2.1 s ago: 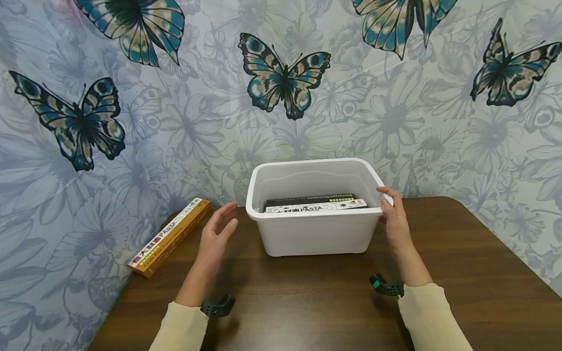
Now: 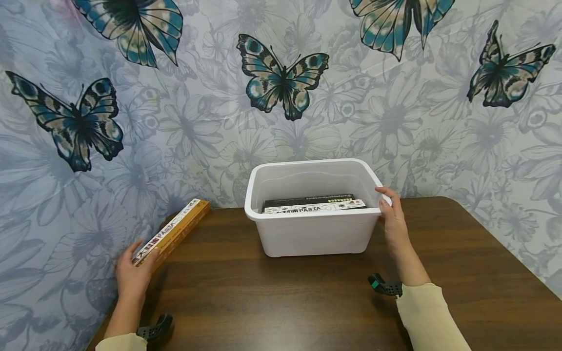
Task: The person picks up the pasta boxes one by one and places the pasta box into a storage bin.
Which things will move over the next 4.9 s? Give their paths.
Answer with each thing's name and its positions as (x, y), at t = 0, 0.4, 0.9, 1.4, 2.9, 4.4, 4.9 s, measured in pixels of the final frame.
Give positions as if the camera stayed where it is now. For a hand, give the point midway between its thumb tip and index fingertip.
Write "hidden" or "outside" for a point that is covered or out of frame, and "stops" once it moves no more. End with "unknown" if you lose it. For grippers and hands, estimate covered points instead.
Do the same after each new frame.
orange and white pasta box: (169, 238) (170, 237) (172, 237) (173, 238) (173, 234) (183, 204) (198, 199)
left hand: (142, 246) (140, 251) (143, 257) (147, 262) (140, 250) (145, 227) (155, 223)

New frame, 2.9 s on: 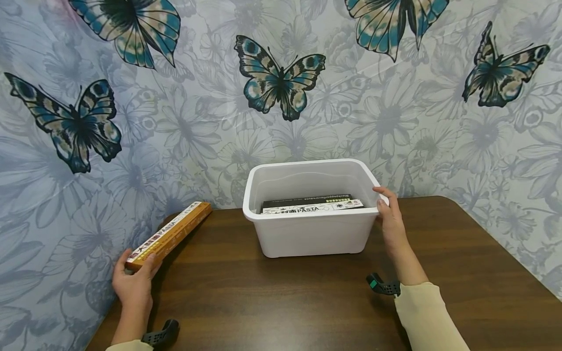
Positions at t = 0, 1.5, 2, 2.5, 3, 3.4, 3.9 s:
orange and white pasta box: (170, 236) (181, 205) (195, 200) (209, 202) (224, 199) (236, 192) (252, 189)
left hand: (137, 252) (143, 229) (153, 224) (160, 222) (176, 213) (186, 198) (202, 185)

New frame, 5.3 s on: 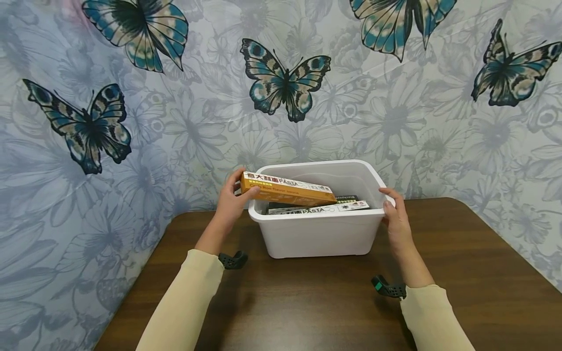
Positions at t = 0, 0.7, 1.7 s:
orange and white pasta box: (288, 190) (301, 190) (314, 199)
left hand: (250, 176) (263, 178) (264, 178)

